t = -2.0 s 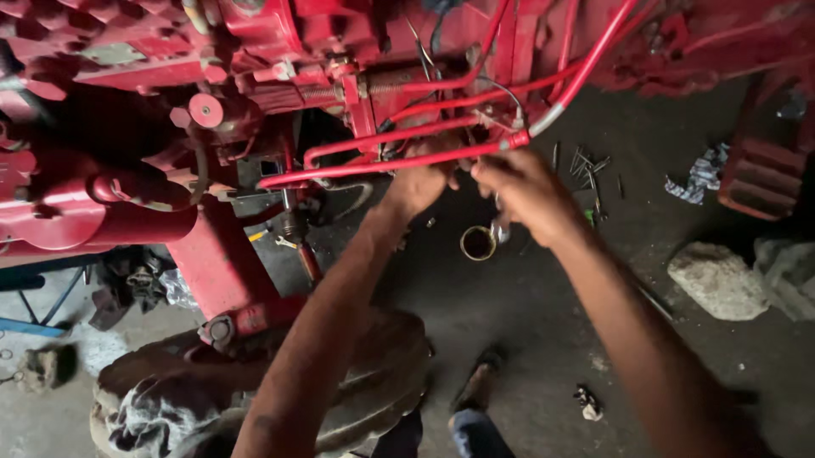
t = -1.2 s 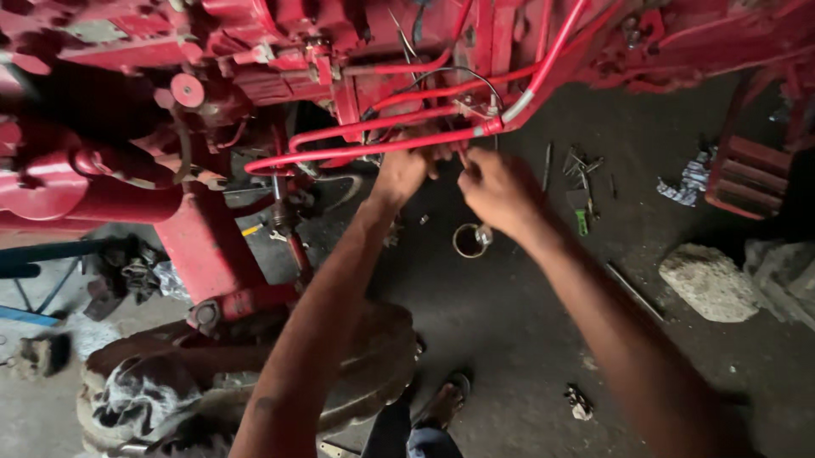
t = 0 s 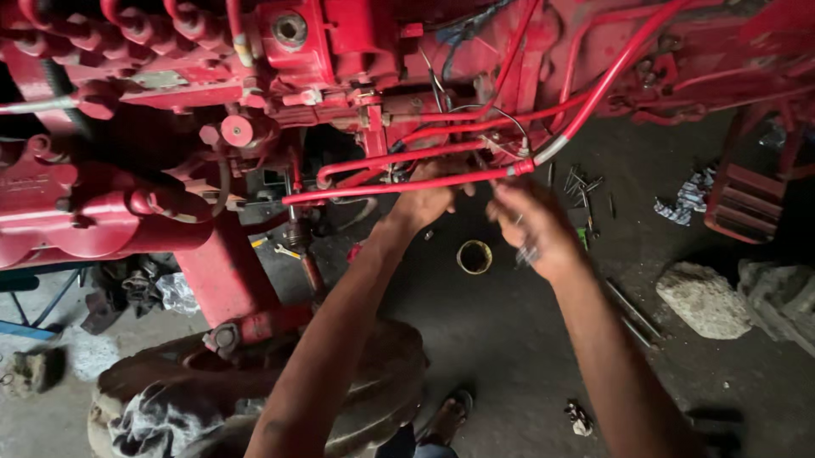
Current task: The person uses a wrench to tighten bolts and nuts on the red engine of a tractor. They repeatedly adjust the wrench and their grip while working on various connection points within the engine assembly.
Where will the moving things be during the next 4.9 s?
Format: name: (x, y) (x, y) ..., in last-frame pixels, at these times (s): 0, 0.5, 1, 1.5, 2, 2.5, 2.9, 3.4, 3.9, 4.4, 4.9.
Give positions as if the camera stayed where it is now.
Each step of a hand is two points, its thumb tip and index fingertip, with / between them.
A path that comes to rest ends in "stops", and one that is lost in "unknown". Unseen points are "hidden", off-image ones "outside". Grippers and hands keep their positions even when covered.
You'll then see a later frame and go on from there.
long ring wrench with red label: (507, 214) (502, 203) (490, 255) (489, 249) (492, 219) (498, 219) (489, 227) (493, 221) (505, 216) (517, 196) (521, 200)
left hand: (456, 183)/(473, 164) (458, 178)/(467, 181) (438, 181)/(459, 157) (440, 184)/(461, 156) (458, 188)/(462, 176) (452, 178)/(465, 182) (458, 177)/(465, 181) (455, 175)/(464, 181) (462, 171)/(470, 172) (463, 169)/(473, 173) (465, 175)/(473, 178)
right hand: (507, 192)/(502, 194) (493, 193)/(493, 205) (496, 269)/(490, 232) (477, 237)/(489, 246) (477, 197)/(476, 194) (486, 202)/(487, 198) (484, 208)/(486, 209) (494, 211)/(494, 211) (497, 198)/(496, 202) (504, 190)/(503, 195) (514, 197)/(513, 204)

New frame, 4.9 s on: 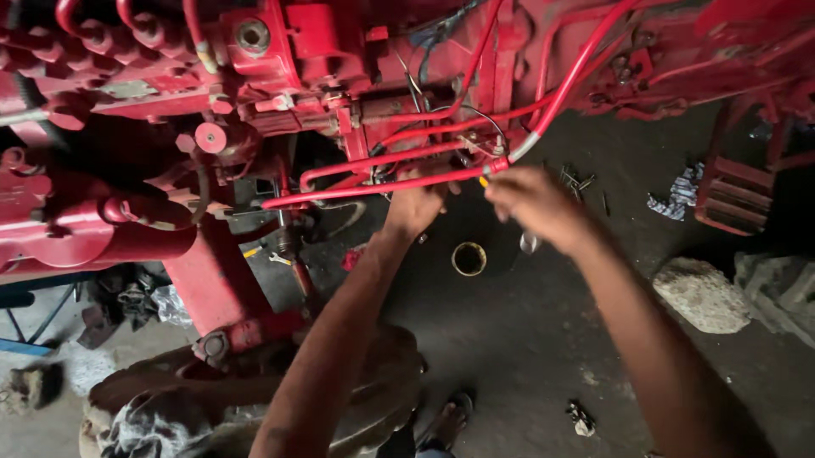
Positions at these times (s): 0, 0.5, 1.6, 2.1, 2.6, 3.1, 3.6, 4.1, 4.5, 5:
long ring wrench with red label: (503, 204) (476, 261) (473, 223) (459, 228) (455, 227) (455, 218) (464, 226) (452, 226) (470, 229) (455, 229)
left hand: (447, 182)/(455, 185) (439, 187)/(444, 178) (448, 154)/(446, 156) (449, 149)/(445, 142) unknown
right hand: (496, 202)/(495, 209) (474, 262)/(467, 223) (462, 193)/(468, 189) (455, 223)/(459, 220) (449, 233)/(453, 231) (449, 237)/(450, 218) (461, 223)/(455, 210) (449, 238)/(448, 222) (464, 222)/(465, 211) (450, 227)/(454, 223)

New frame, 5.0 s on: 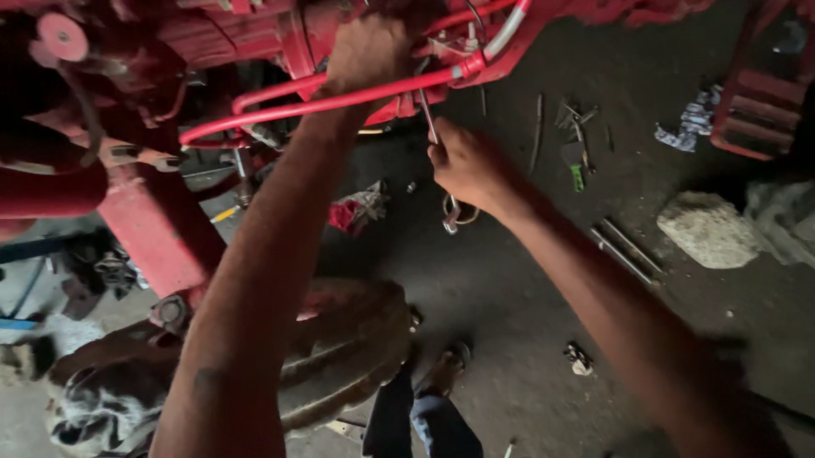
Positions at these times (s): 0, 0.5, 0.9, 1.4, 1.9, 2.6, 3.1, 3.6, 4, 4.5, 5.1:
long ring wrench with red label: (437, 150) (436, 144) (439, 141) (427, 135) (435, 144) (434, 139) (464, 138) (471, 123) (434, 141) (455, 157) (264, 374)
left hand: (433, 64)/(427, 15) (428, 50)/(407, 35) (427, 60)/(410, 43) (438, 37)/(429, 44) (430, 38)/(416, 28) (425, 43)/outside (407, 46)/(402, 44) (410, 42)/(405, 40) (420, 50)/(406, 46) (436, 61)/(432, 9) (180, 388)/(160, 358)
right hand: (431, 147)/(436, 142) (433, 159)/(436, 145) (434, 146)/(433, 134) (422, 147)/(423, 143) (432, 144)/(435, 146) (425, 168)/(431, 158) (459, 131)/(460, 144) (465, 126)/(470, 140) (427, 145)/(429, 145) (445, 157)/(449, 139) (288, 397)/(281, 371)

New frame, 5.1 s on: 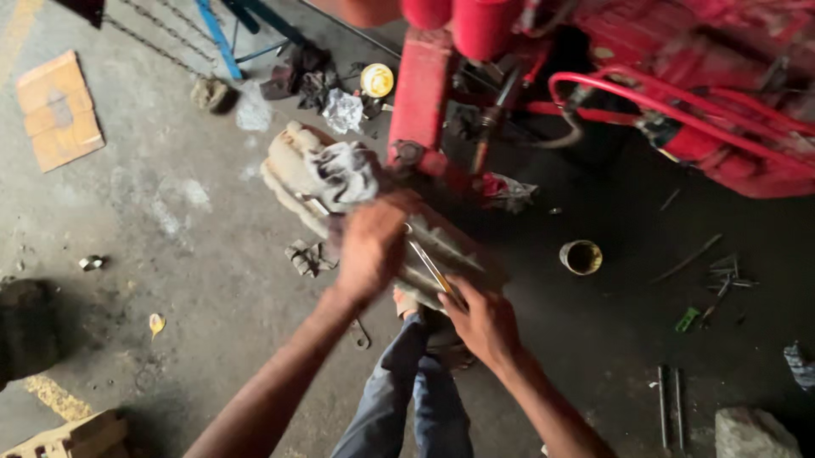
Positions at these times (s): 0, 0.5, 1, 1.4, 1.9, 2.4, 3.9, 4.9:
long ring wrench with red label: (432, 268) (378, 207) (384, 238) (407, 247) stops
grey and dark brown rag: (341, 176) (289, 169) (344, 199) (334, 213) stops
left hand: (407, 235)/(419, 207) (253, 137)/(271, 130) (330, 201)/(335, 180) (417, 197)/(420, 194) (615, 211)/(612, 181) (770, 155)/(767, 112) (698, 141)/(717, 123) (617, 129)/(615, 124)
right hand: (445, 297)/(449, 276) (392, 228)/(385, 208) (352, 279)/(359, 261) (423, 280)/(417, 251) outside outside (810, 153)/outside (679, 165)/(690, 142)

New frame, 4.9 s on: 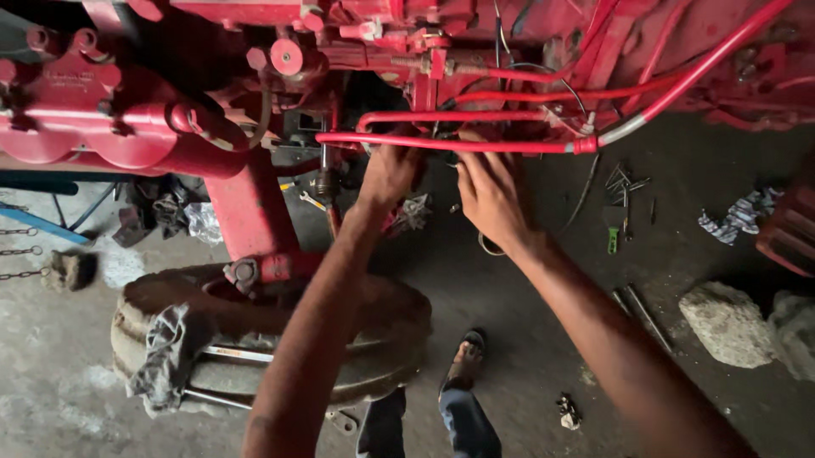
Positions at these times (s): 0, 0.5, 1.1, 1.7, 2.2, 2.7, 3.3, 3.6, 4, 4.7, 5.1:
long ring wrench with red label: (244, 355) (244, 355) (244, 355) (246, 334) (249, 334) (272, 314) (343, 291) (351, 285) (364, 284) (246, 326) (239, 327)
grey and dark brown rag: (166, 356) (166, 356) (166, 356) (188, 314) (194, 311) (154, 305) (199, 338) (192, 362) stops
left hand: (416, 143)/(416, 136) (424, 148)/(432, 130) (190, 345)/(204, 333) (197, 337)/(183, 321) (200, 333)/(176, 309) (111, 343)/(94, 319) (163, 329)/(159, 306) (265, 262)/(280, 251) (317, 248)/(338, 237) (194, 424)/(196, 400) (247, 421)/(246, 405)
right hand: (463, 167)/(459, 146) (450, 150)/(451, 129) (286, 354)/(281, 345) (267, 337)/(252, 325) (262, 334)/(251, 327) (313, 332)/(314, 325) (350, 358)/(349, 345) (347, 355)/(350, 340) (366, 347)/(371, 332) (243, 350)/(231, 337) (234, 354)/(218, 330)

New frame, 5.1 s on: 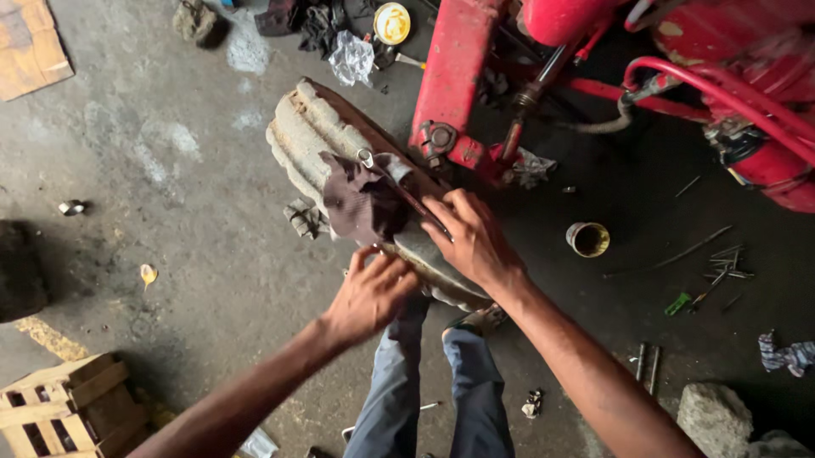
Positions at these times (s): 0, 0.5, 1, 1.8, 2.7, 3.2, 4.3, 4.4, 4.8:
long ring wrench with red label: (414, 204) (408, 219) stops
shorter ring wrench with yellow label: (397, 270) (545, 216) (675, 217) hidden (709, 188) hidden (666, 184) (672, 190) (695, 215)
left hand: (410, 292)/(419, 277) (511, 189)/(499, 196) (652, 164)/(664, 160) (686, 143)/(695, 129) (616, 159)/(636, 145) (681, 143)/(676, 131) (698, 137)/(704, 126) (699, 141)/(710, 128) (658, 140)/(659, 145)
right hand: (428, 227)/(429, 198) (524, 251)/(513, 234) (628, 228)/(617, 210) (617, 165)/(631, 153) (638, 196)/(621, 196) (615, 176)/(625, 166) (630, 171)/(636, 165) (638, 157)/(643, 149) (667, 175)/(652, 181)

